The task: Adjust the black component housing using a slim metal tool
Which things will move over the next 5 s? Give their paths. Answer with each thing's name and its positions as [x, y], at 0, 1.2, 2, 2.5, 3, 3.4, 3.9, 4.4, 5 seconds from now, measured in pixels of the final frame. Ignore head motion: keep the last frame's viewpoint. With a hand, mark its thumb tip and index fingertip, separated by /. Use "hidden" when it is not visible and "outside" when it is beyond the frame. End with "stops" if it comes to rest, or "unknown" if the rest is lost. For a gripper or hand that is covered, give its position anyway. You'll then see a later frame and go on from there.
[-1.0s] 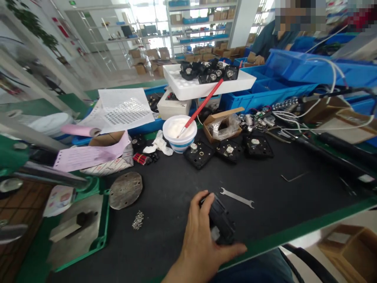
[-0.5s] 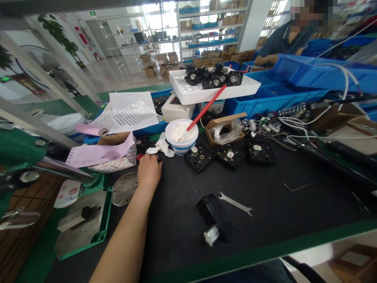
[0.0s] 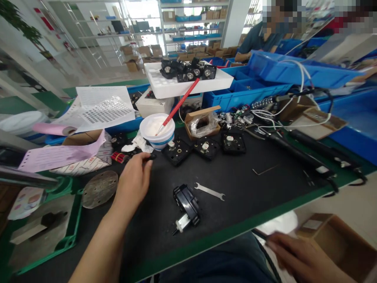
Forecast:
black plastic component housing: [187, 206] [188, 218] [192, 220] [195, 222] [193, 221] [187, 224] [187, 223] [186, 221] [188, 226]
slim silver open-end wrench: [210, 191] [210, 191] [208, 189] [214, 190] [209, 188] [200, 205] [208, 179] [202, 211] [206, 183]
left hand: [151, 163]/[149, 156] [198, 224]/[194, 207] [199, 223]/[198, 207] [202, 226]/[198, 211] [199, 225]/[197, 210] [195, 227]/[183, 199] [196, 224]/[181, 199] stops
right hand: [264, 239]/[264, 245] [201, 214]/[200, 216] [211, 192]/[212, 191] [210, 193]/[209, 196] [205, 193]/[207, 195] [190, 208]/[191, 212] [203, 179]/[203, 191] [192, 204]/[194, 208] [198, 185]/[199, 196]

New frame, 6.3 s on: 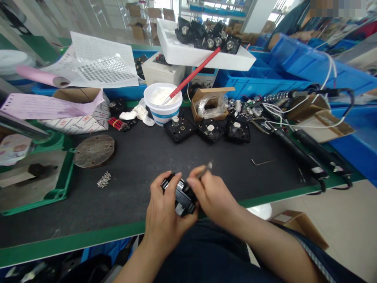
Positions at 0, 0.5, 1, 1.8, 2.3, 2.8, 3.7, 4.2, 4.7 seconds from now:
slim silver open-end wrench: [200, 175] [214, 168] [200, 173] [197, 190] [201, 161] [206, 176] [201, 166] [200, 167] [211, 165]
right hand: [190, 175]/[194, 181] [199, 166]/[198, 175] [190, 173]/[191, 181] [186, 187]/[189, 189] [199, 162]/[196, 173] [193, 174]/[193, 178] [196, 168]/[195, 177] [198, 161]/[195, 172] [200, 164]/[198, 174]

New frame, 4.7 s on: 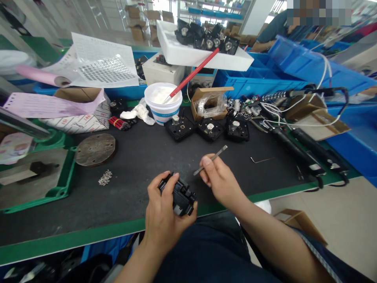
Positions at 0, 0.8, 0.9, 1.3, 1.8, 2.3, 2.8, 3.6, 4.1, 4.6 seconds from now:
slim silver open-end wrench: [210, 160] [196, 165] [205, 156] [194, 165] [196, 166] [191, 184] [207, 164] [191, 192] [193, 167] [194, 178]
right hand: [199, 160]/[197, 169] [193, 155]/[191, 167] [202, 151]/[199, 163] [187, 165]/[186, 175] [183, 173]/[183, 179] [179, 186]/[182, 190] [197, 164]/[194, 172] [179, 189]/[181, 193] [187, 164]/[188, 177] [185, 180]/[183, 184]

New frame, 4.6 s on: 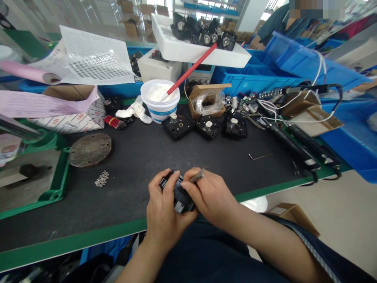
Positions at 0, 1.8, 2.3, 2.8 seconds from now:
slim silver open-end wrench: [195, 178] [226, 166] [213, 157] [214, 157]
right hand: [186, 179]/[184, 184] [209, 162]/[201, 167] [227, 167]/[214, 157] [263, 164]/[252, 160]

